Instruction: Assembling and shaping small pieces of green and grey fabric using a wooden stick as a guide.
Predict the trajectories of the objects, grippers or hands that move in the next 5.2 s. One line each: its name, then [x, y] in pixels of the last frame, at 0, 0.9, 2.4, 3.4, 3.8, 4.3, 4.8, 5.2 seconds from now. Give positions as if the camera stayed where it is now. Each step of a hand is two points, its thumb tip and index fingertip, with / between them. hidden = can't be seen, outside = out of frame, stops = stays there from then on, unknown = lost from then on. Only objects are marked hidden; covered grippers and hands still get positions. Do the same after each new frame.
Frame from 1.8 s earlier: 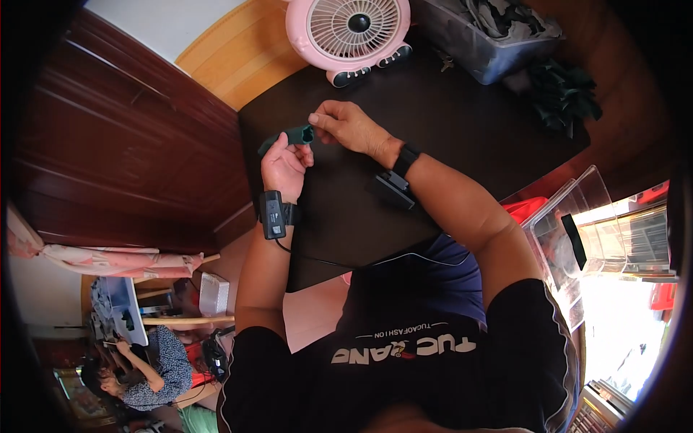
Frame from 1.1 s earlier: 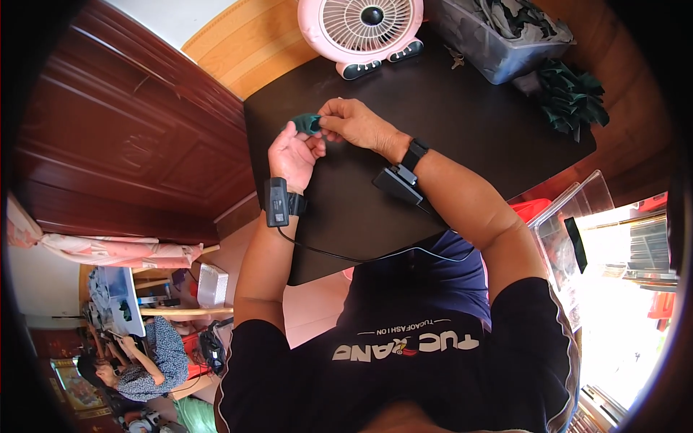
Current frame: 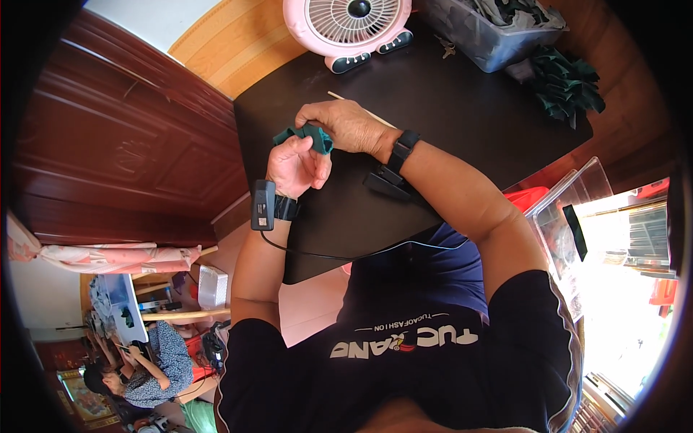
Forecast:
dark green fabric tube: [306, 136] [280, 121] [332, 83] [314, 133] [259, 129] [248, 128] [249, 131] [282, 114]
thin wooden stick: [363, 110] [363, 110] [363, 110] [359, 113] [358, 114] [321, 113] [324, 123] [334, 119]
left hand: [304, 133]/[322, 150] [274, 122]/[288, 122] [298, 130]/[315, 109] [305, 134]/[319, 120] [236, 126]/[252, 114] [224, 132]/[239, 112] [229, 131]/[246, 106] [295, 118]/[313, 110]
right hand: [313, 133]/[303, 124] [309, 116]/[315, 116] [350, 70]/[349, 71] [316, 113]/[306, 104] [361, 115]/[366, 105] [319, 112]/[322, 108] [312, 125]/[314, 121] [312, 124]/[310, 118]

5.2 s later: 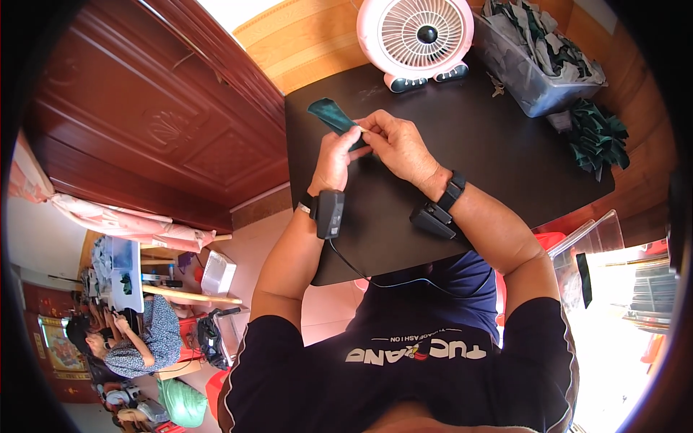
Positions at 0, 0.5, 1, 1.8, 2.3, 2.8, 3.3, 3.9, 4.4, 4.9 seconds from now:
dark green fabric tube: [337, 120] [339, 123] [336, 129] [325, 122] [330, 128] [335, 126] [334, 123] [332, 137] [331, 131] [336, 135]
thin wooden stick: [386, 136] [397, 133] [365, 132] [364, 133] [364, 135] [361, 133] [391, 138] [356, 142] stops
left hand: [350, 126]/[366, 122] [318, 124]/[321, 101] [310, 121]/[321, 111] [304, 120]/[319, 109] [300, 121]/[318, 112] [313, 119]/[330, 121] [296, 132]/[280, 108] [305, 137]/[309, 127] [307, 136]/[307, 114] [319, 137]/[327, 126]
right hand: [365, 136]/[363, 130] [368, 133]/[367, 128] [367, 136]/[362, 133] [365, 138]/[365, 133] [365, 140]/[364, 135] [361, 138]/[361, 141] [369, 132]/[370, 129] [359, 144]/[363, 148] [362, 143]/[364, 139] [361, 144]/[362, 153]

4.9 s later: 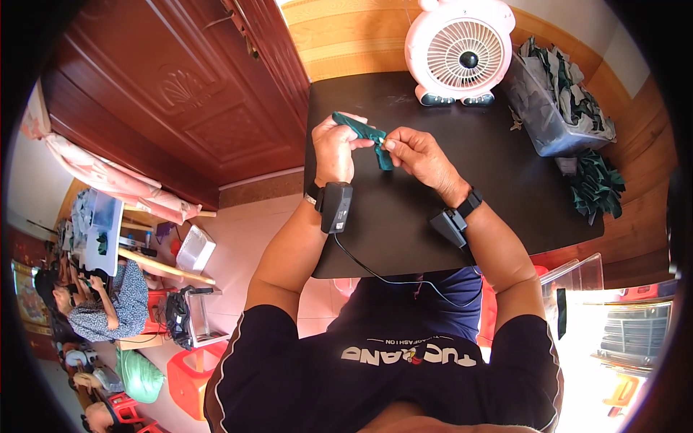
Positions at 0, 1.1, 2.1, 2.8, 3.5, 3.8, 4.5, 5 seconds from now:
dark green fabric tube: [365, 131] [361, 133] [366, 138] [364, 115] [366, 125] [356, 127] [352, 117] [349, 118]
thin wooden stick: [383, 142] [385, 141] [408, 173] [392, 135] [389, 132] [388, 142] stops
left hand: [348, 129]/[359, 120] [338, 127]/[347, 121] [349, 131]/[358, 126] [362, 135]/[370, 131] [326, 117]/[323, 95] [338, 119]/[354, 107] [326, 108]/[343, 96] [321, 109]/[333, 102]
right hand: [388, 146]/[386, 154] [387, 146]/[389, 149] [388, 148]/[384, 167] [397, 139]/[397, 151] [392, 137]/[393, 137] [386, 146]/[388, 143] stops

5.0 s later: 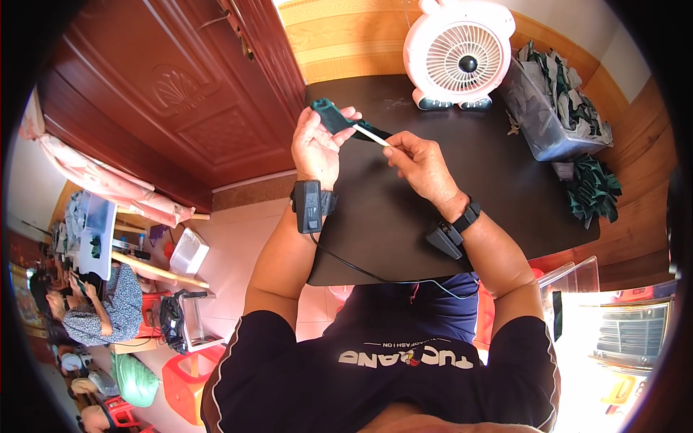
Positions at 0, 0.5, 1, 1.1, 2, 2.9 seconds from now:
dark green fabric tube: [344, 122] [352, 124] [351, 140] [352, 141] [359, 139] [347, 136]
left hand: [316, 113]/[329, 106] [333, 116]/[332, 100] [314, 124]/[321, 113] [312, 124]/[318, 115] [325, 128]/[330, 103] [318, 127]/[323, 109]

